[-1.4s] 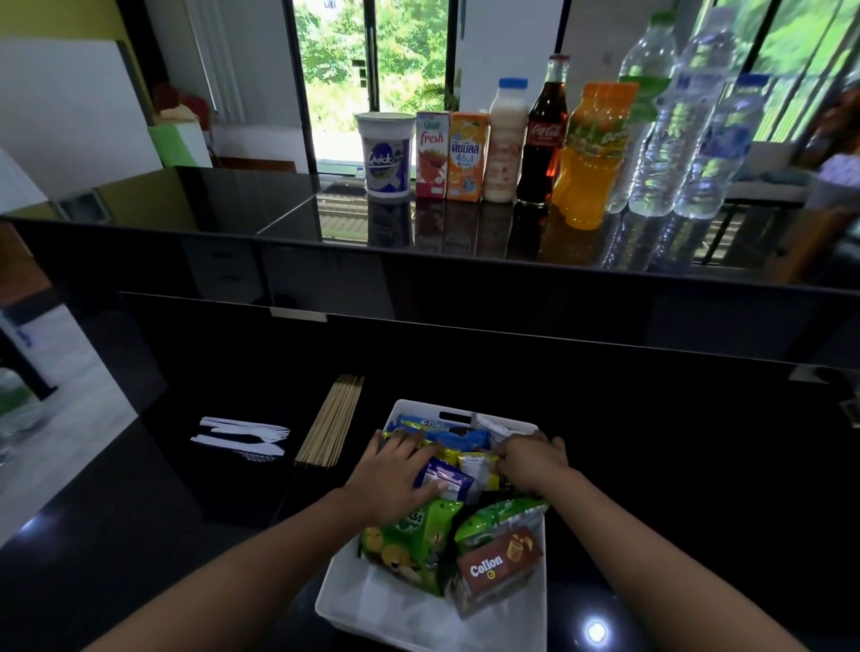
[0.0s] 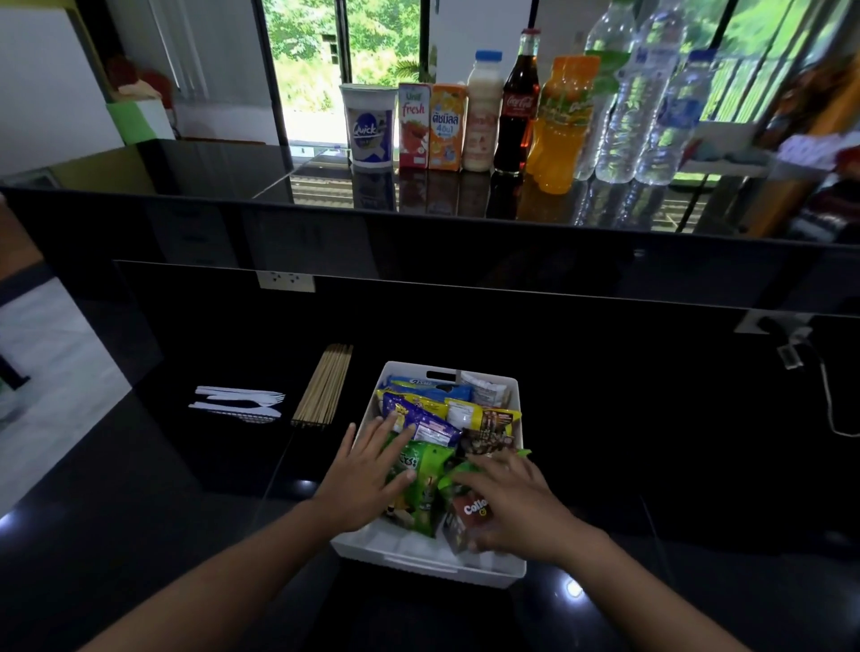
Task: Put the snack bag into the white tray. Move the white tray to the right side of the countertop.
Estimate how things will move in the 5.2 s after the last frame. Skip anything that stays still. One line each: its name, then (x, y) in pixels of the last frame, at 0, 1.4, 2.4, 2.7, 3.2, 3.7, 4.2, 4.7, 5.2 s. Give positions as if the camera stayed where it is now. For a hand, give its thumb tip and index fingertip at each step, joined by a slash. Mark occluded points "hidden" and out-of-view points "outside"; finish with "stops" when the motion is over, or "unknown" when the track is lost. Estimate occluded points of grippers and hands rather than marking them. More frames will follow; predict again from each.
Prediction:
white plastic tray: (433, 484) (434, 484) (385, 510) (343, 512) (179, 397) (198, 202) (207, 170) (230, 163) (242, 170)
green cracker bag: (417, 487) (396, 481) (336, 483) (273, 466) (30, 325) (84, 120) (142, 109) (185, 109) (198, 109)
brown Collon box: (470, 518) (481, 499) (452, 497) (431, 470) (288, 293) (249, 105) (243, 106) (261, 105) (255, 108)
green and silver snack bag: (477, 469) (485, 455) (458, 438) (433, 397) (251, 184) (199, 1) (198, 30) (226, 37) hidden
left hand: (414, 469)/(410, 420) (388, 480)/(384, 461) (319, 473)/(324, 454) (233, 445)/(262, 437) outside/(21, 318) (61, 116)/(81, 168) (120, 91)/(123, 131) (163, 90)/(170, 130) (194, 60)/(200, 54)
right hand: (465, 541)/(452, 469) (482, 519)/(503, 498) (457, 517)/(463, 470) (436, 489)/(434, 442) (293, 288)/(296, 301) (236, 87)/(289, 151) (236, 88)/(277, 142) (263, 109)/(296, 138) (232, 48)/(243, 37)

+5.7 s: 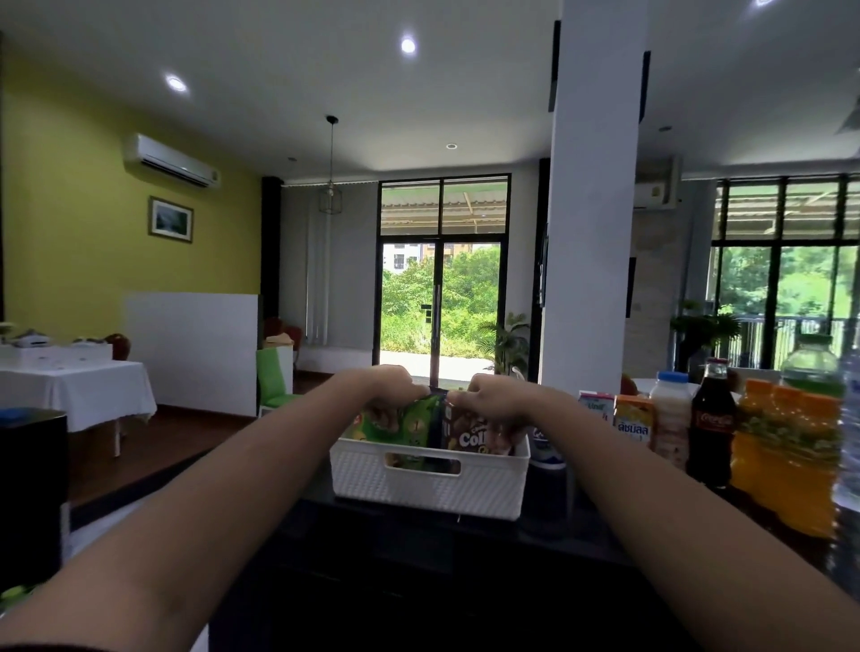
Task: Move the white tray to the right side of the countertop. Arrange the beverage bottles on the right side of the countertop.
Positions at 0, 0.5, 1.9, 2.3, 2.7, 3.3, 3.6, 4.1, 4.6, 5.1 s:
green cracker bag: (403, 425) (412, 425) (401, 421) (405, 421) (415, 423) (421, 425) (422, 425) (422, 421) (417, 419) (389, 415)
brown Collon box: (476, 430) (481, 426) (497, 425) (463, 425) (482, 425) (482, 426) (483, 427) (475, 425) (476, 424) (483, 419)
green and silver snack bag: hidden hidden (450, 388) (450, 388) (450, 388) (473, 381) (475, 383) (480, 381) (481, 389) (492, 394)
left hand: (427, 389)/(405, 411) (441, 387)/(412, 411) (387, 410)/(392, 382) (394, 427)/(400, 380) (388, 427)/(413, 384) (396, 417)/(416, 375) (415, 452)/(416, 386) (419, 451)/(428, 380) (425, 424)/(413, 362) (503, 405)/(476, 363)
right hand: (447, 390)/(472, 406) (450, 385)/(477, 403) (489, 387)/(502, 396) (483, 405)/(471, 393) (501, 407)/(486, 395) (484, 428)/(491, 387) (482, 431)/(497, 402) (473, 427)/(493, 402) (480, 410)/(511, 377) (551, 415)/(573, 387)

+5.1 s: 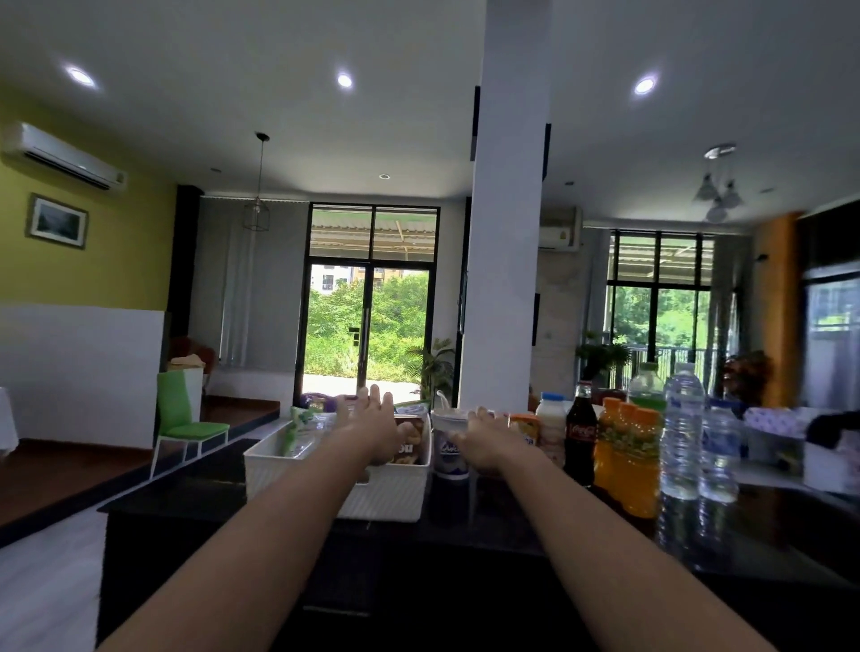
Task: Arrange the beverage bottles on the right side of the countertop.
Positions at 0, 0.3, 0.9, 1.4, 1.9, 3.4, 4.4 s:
small blue-cap water bottle: (719, 453) (719, 453) (719, 453) (727, 452) (724, 452) (741, 449) (741, 449)
tall white-cap water bottle: (681, 433) (681, 433) (681, 433) (681, 433) (681, 433) (681, 433) (704, 432)
green-label water bottle: (646, 397) (646, 397) (646, 397) (646, 397) (646, 397) (660, 431) (660, 432)
left hand: (413, 422)/(392, 385) (513, 437)/(484, 397) (737, 445)/(711, 399) (751, 412)/(741, 382) (724, 402)/(726, 398) (674, 358)/(663, 342) (668, 371)/(647, 369)
right hand: (454, 430)/(474, 406) (546, 427)/(560, 404) (751, 457)/(747, 439) (734, 480)/(735, 465) (724, 485)/(724, 470) (745, 385)/(741, 374) (683, 370)/(680, 368)

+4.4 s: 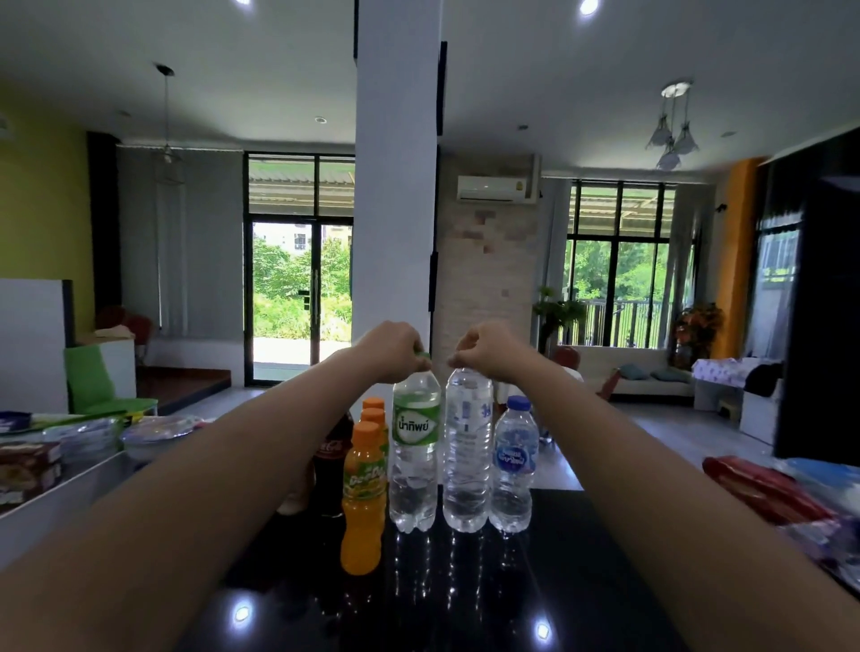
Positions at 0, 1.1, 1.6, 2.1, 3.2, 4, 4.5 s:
tall white-cap water bottle: (468, 444) (469, 443) (440, 430) stops
orange juice bottle: (363, 499) (363, 499) (369, 496) (376, 509) (368, 501) (345, 500) (345, 500)
orange juice bottle: (375, 450) (375, 450) (371, 447) (353, 473) (351, 477) (340, 475) (340, 475)
blue-cap milk bottle: (293, 497) (293, 497) (293, 497) (293, 497) (293, 497) (293, 497) (276, 458)
left hand: (432, 362)/(417, 357) (411, 366)/(414, 339) (362, 414)/(384, 405) (364, 412)/(354, 403) (371, 418)/(360, 411) (287, 386)/(292, 371) (290, 406)/(312, 382)
right hand: (454, 360)/(460, 355) (478, 361)/(460, 339) (319, 488)/(376, 454) (347, 516)/(359, 475) (354, 544)/(365, 496) (315, 408)/(336, 356) (314, 379)/(341, 372)

